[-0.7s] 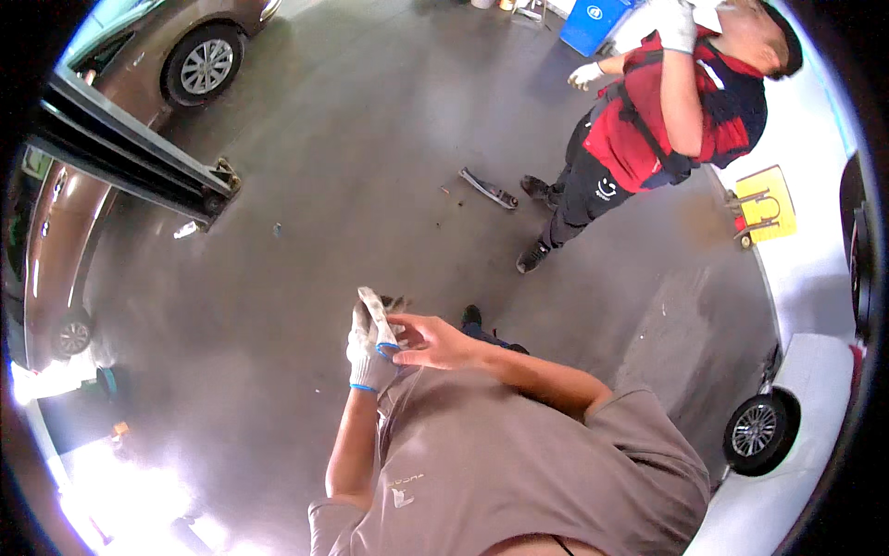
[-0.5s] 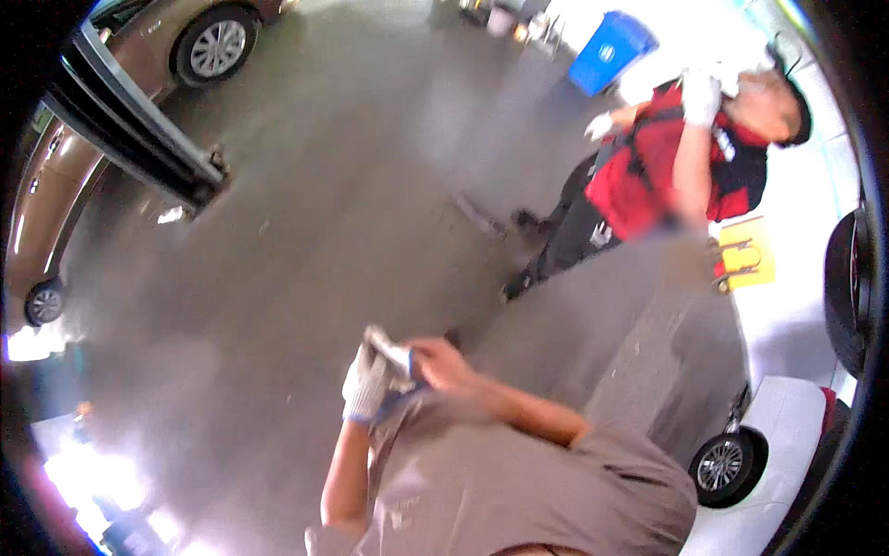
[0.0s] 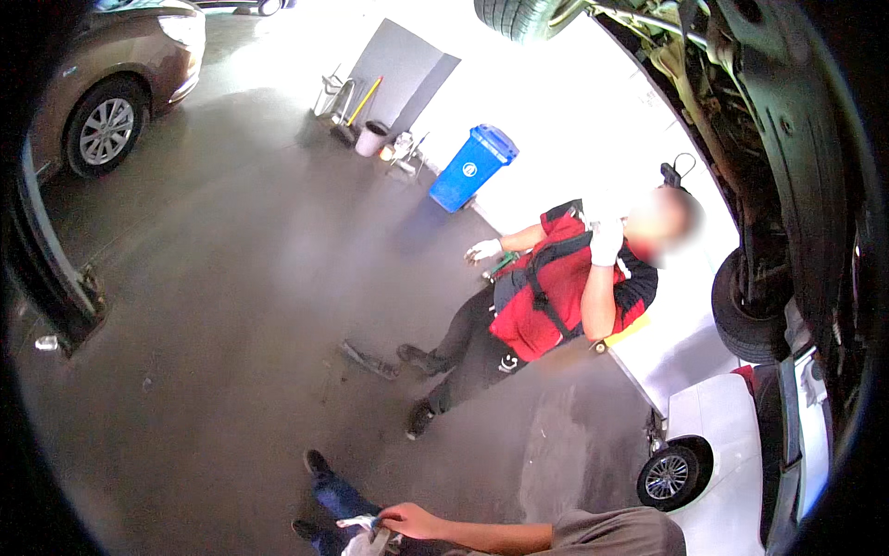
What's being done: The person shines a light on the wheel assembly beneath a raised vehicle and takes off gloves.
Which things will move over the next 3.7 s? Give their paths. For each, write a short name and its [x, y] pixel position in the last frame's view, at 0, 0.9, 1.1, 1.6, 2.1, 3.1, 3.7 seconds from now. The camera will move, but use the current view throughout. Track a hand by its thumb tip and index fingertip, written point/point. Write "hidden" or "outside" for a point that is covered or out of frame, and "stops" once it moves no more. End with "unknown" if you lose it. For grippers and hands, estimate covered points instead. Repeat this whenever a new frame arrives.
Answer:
white work glove with blue cuff: [361, 527] hidden hidden [320, 106] [292, 143] [188, 175] [233, 164]
left hand: [382, 537]/[388, 539] [257, 202]/[253, 215] [272, 149]/[259, 160] [307, 102]/[300, 108] [263, 115]/[267, 120] [174, 152]/[181, 154] [207, 134]/[215, 138]
right hand: [381, 525]/[376, 522] [245, 204]/[240, 214] [257, 158]/[250, 166] [307, 108]/[302, 109] [295, 164]/[304, 161] [179, 198]/[209, 191] [229, 190]/[252, 192]

